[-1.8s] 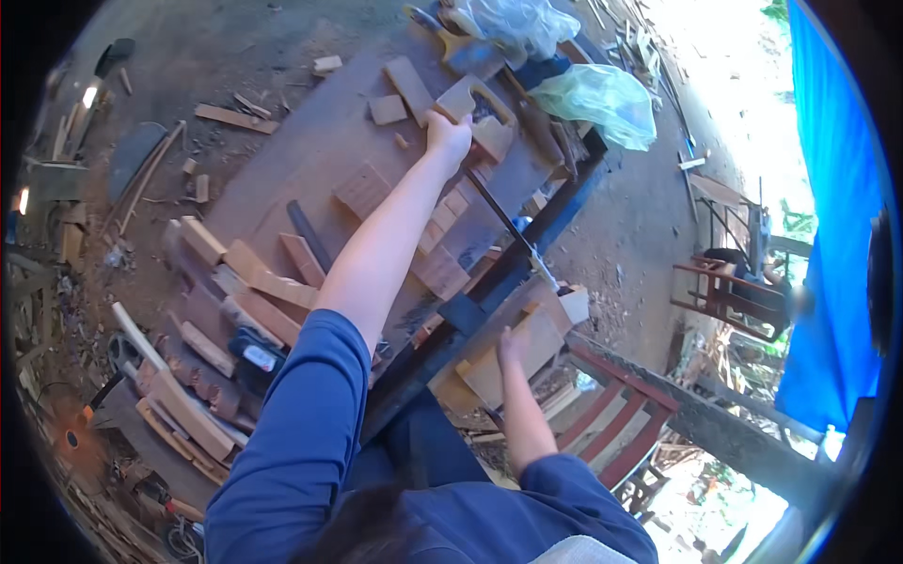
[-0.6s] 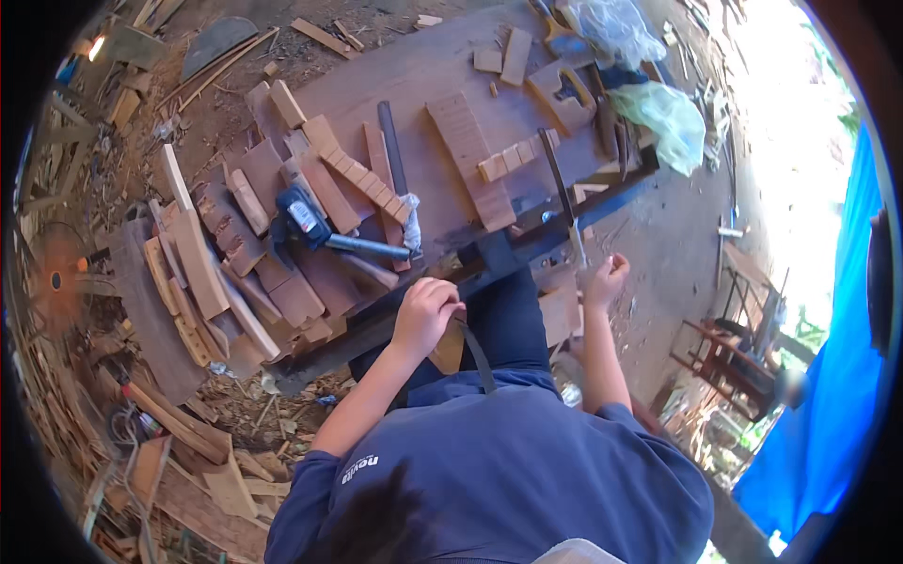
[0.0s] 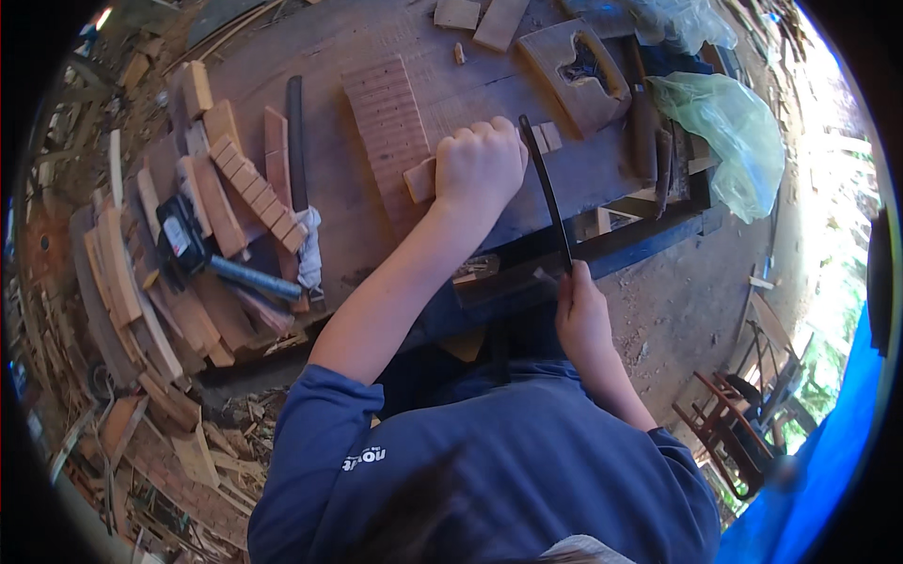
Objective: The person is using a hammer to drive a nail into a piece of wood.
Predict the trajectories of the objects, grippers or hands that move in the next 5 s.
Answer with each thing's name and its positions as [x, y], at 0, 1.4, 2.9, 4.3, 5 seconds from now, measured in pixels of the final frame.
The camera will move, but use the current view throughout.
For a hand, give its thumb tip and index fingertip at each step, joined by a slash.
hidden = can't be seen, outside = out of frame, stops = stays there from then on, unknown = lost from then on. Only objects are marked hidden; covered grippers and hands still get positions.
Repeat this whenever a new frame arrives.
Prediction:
long dark metal file: [549, 200] [520, 137] [531, 149] [514, 107] [535, 158]
short notched wooden strip: [483, 158] [475, 147] [482, 129] [477, 125] [475, 134]
left hand: [511, 135]/[493, 144] [495, 121]/[472, 113] [483, 96]/[464, 119] [493, 94]/[475, 116] [493, 106]/[472, 123]
right hand: [562, 279]/[570, 274] [537, 204]/[538, 197] [550, 225]/[552, 218] [542, 192]/[544, 181] [556, 227]/[560, 214]

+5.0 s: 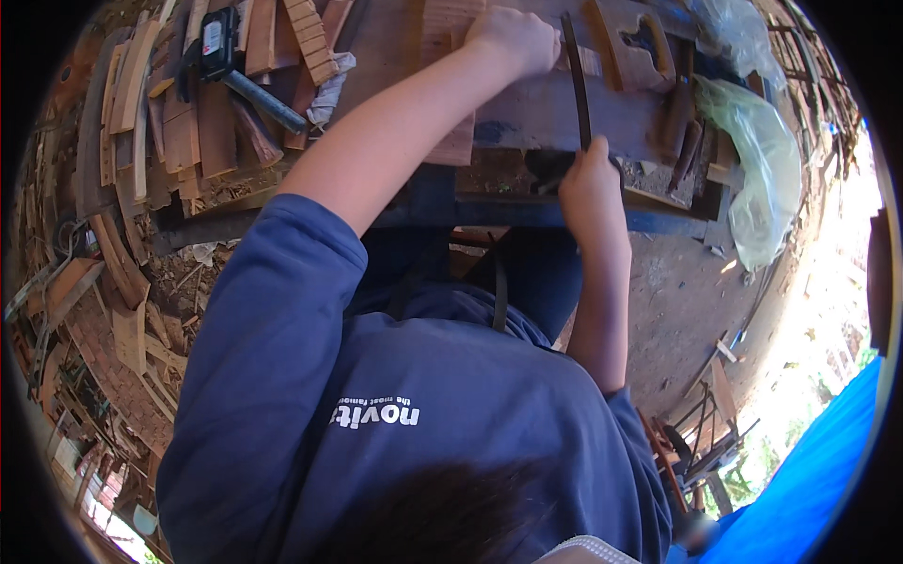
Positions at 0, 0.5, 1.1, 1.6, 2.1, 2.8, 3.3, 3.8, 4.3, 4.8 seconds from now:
long dark metal file: [578, 87] [574, 54] [577, 99] [573, 64] [572, 66] [568, 56] [571, 75] [573, 90] [569, 104] [574, 81]
left hand: [556, 37]/[529, 48] [562, 39]/[533, 50] [553, 36]/[526, 51] [554, 36]/[527, 50] [553, 35]/[525, 50] [552, 38]/[525, 42] [544, 75]/[523, 43] [531, 55]/[519, 49] [527, 59]/[521, 52] [535, 81]/[531, 67]
right hand: [577, 157]/[583, 150] [574, 131]/[580, 129] [575, 164]/[579, 154] [576, 136]/[575, 133] [568, 136]/[570, 129] [561, 128]/[565, 125] [569, 148]/[572, 145] [566, 170]/[571, 159] [559, 175]/[566, 162] [563, 154]/[569, 149]

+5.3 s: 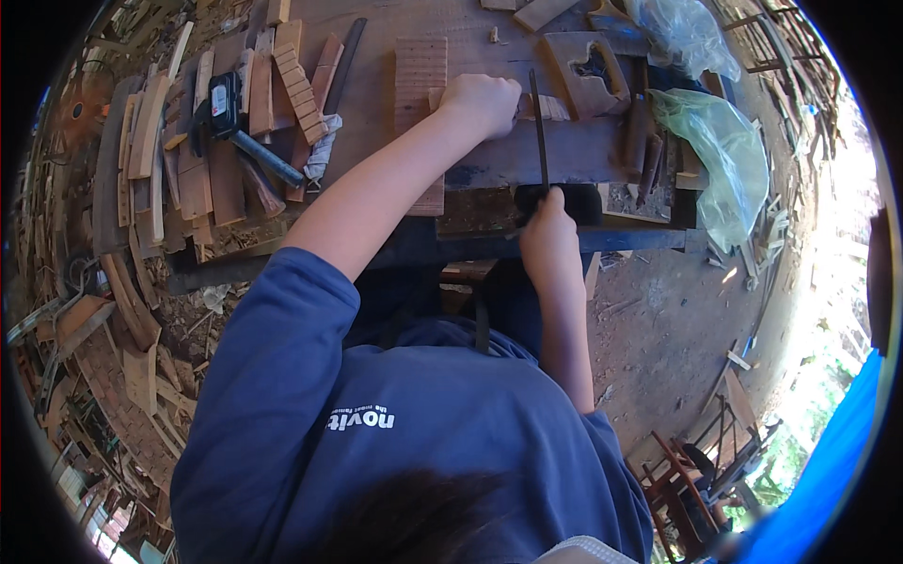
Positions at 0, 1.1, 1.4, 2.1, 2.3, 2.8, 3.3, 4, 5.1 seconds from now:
long dark metal file: [540, 135] [545, 133] [540, 115] [535, 126] [534, 95] [537, 99] [536, 111] [538, 128] [536, 103]
left hand: [504, 111]/[500, 100] [502, 109]/[500, 99] [500, 106]/[499, 95] [522, 91]/[502, 99] stops
right hand: [540, 211]/[546, 203] [549, 205]/[551, 199] [545, 183]/[549, 177] [535, 193]/[540, 184] [533, 169]/[539, 158] [537, 164]/[541, 160] [536, 178]/[541, 175] [539, 189]/[543, 187] [539, 173]/[542, 167]

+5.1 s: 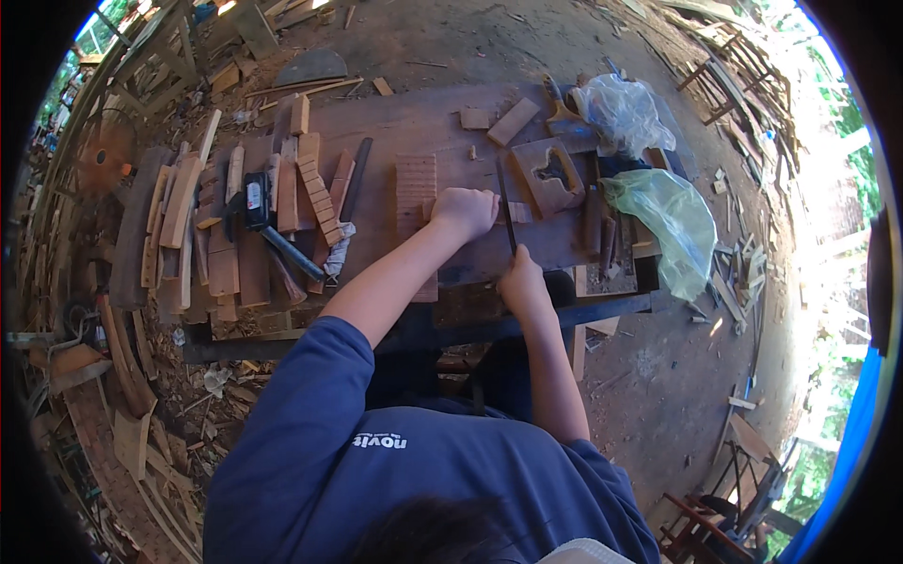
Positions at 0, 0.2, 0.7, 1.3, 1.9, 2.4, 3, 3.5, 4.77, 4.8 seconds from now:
long dark metal file: [506, 209] [511, 239] [512, 231] [508, 204] [511, 234] [508, 232] [509, 238] [508, 237] [506, 208] [504, 218]
left hand: [496, 199]/[480, 207] [497, 199]/[481, 208] [497, 199]/[481, 208] [496, 197]/[482, 204] [495, 199]/[481, 206] [493, 195]/[475, 204] [488, 183]/[471, 178] [493, 187]/[482, 191] [487, 184]/[475, 200] [486, 185]/[474, 201]
right hand: [513, 267]/[515, 262] [512, 288]/[513, 282] [515, 286]/[518, 277] [512, 264]/[515, 260] [515, 284]/[516, 278] [511, 282]/[514, 280] [513, 288]/[514, 290] [508, 290]/[512, 292] [513, 266]/[515, 260] [513, 273]/[515, 268]

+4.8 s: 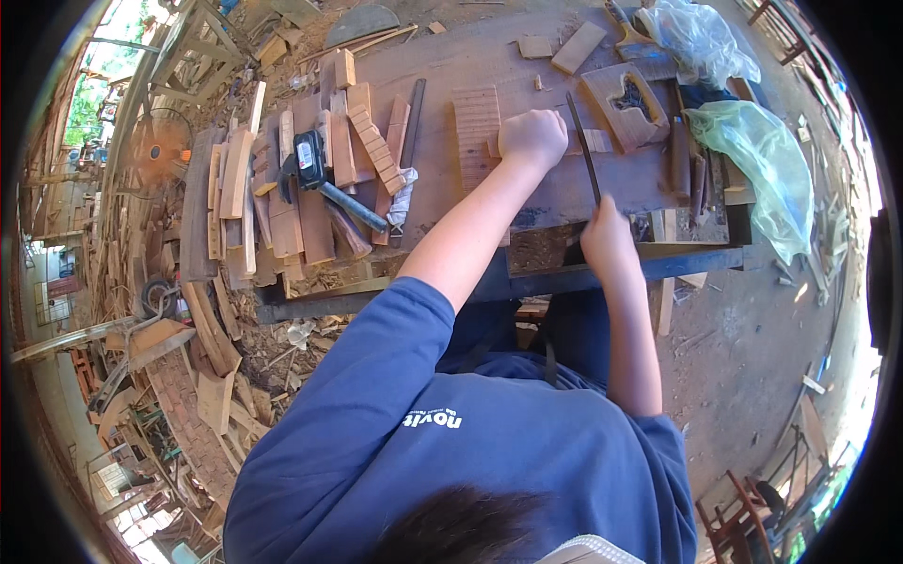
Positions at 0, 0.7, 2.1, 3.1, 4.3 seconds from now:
long dark metal file: [584, 152] [591, 164] [590, 160] [580, 133] [596, 163]
right hand: [597, 215]/[600, 209] [601, 228]/[603, 220] [601, 218]/[602, 215] [594, 203]/[596, 189] [604, 221]/[606, 222]

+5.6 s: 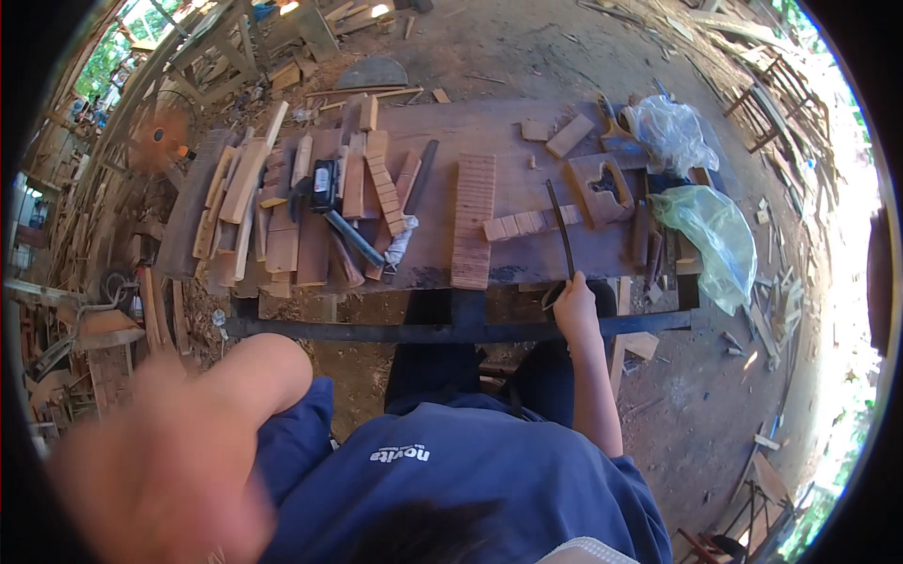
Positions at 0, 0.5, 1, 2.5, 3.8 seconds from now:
right hand: [568, 281]/[570, 281] [571, 284]/[573, 281] [572, 283]/[575, 279] [580, 291]/[582, 288] [555, 297]/[561, 294]

